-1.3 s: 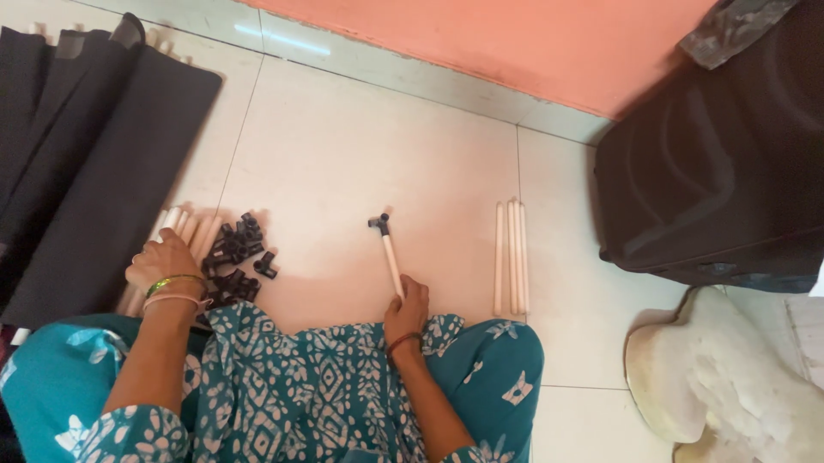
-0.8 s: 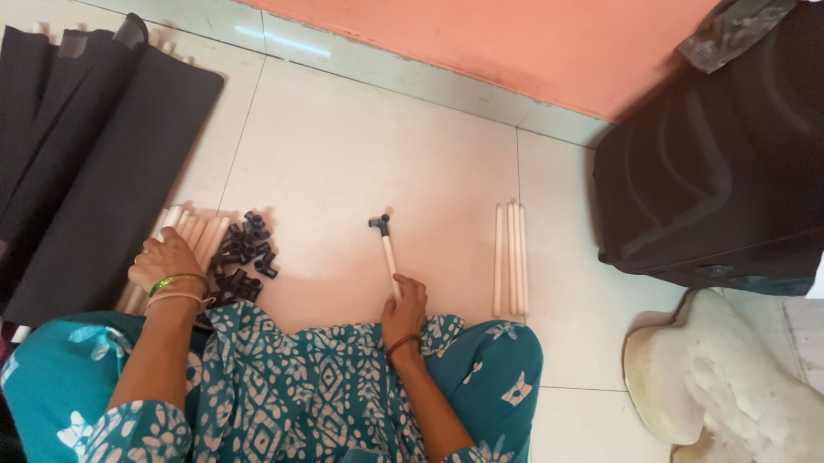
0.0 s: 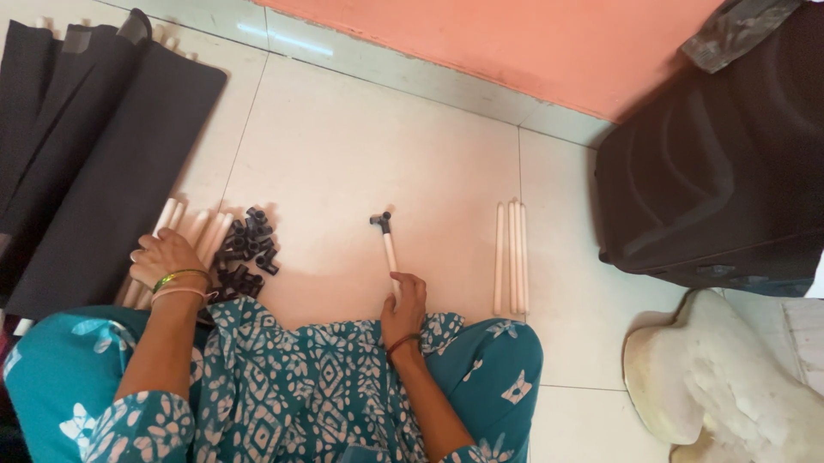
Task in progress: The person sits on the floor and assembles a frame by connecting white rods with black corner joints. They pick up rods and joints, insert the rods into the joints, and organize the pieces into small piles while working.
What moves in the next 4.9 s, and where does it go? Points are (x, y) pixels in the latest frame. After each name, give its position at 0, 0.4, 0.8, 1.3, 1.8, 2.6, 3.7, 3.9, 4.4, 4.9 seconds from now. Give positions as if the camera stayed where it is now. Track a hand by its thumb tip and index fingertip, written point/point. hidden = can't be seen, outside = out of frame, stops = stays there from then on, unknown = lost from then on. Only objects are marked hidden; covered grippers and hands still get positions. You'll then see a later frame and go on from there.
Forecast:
white rod: (156, 239) (270, 233) (336, 270) (367, 256) (387, 279) (361, 289) (360, 282) (357, 282) (355, 285) (354, 290)
black corner joint: hidden hidden hidden hidden (293, 241) (326, 259) (330, 258) (328, 256) (326, 260) (328, 267)
left hand: (179, 245)/(160, 236) (278, 237)/(276, 221) (328, 274)/(332, 260) (265, 272)/(273, 255) (292, 242)/(294, 228) (316, 263)/(314, 255) (319, 256)/(334, 248) (317, 254)/(330, 251) (317, 255)/(326, 260) (324, 264)/(325, 264)
right hand: (392, 296)/(392, 274) (378, 290)/(380, 273) (361, 296)/(360, 283) (378, 287)/(376, 278) (380, 283)/(375, 284) (361, 292)/(357, 276) (361, 289)/(359, 272) (358, 290)/(356, 271) (356, 291)/(354, 272) (357, 296)/(353, 276)

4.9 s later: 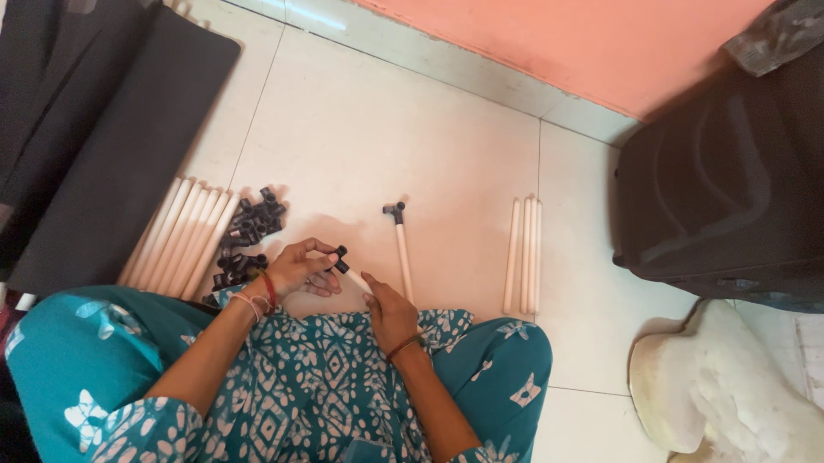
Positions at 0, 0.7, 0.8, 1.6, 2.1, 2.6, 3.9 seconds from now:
white rod: (364, 286) (358, 284) (359, 286) (369, 269) (395, 260) stops
black corner joint: (339, 260) (327, 261) (328, 263) (343, 241) (382, 218) stops
left hand: (335, 257)/(335, 257) (328, 245)/(329, 262) (328, 248)/(331, 266) (321, 242)/(320, 227) (223, 235)/(210, 216) (221, 243)/(209, 223) (273, 208)/(272, 206)
right hand: (367, 293)/(364, 271) (367, 293)/(368, 282) (368, 296)/(368, 286) (378, 285)/(378, 278) (401, 286)/(404, 265) (401, 289)/(402, 266) (391, 288)/(391, 269)

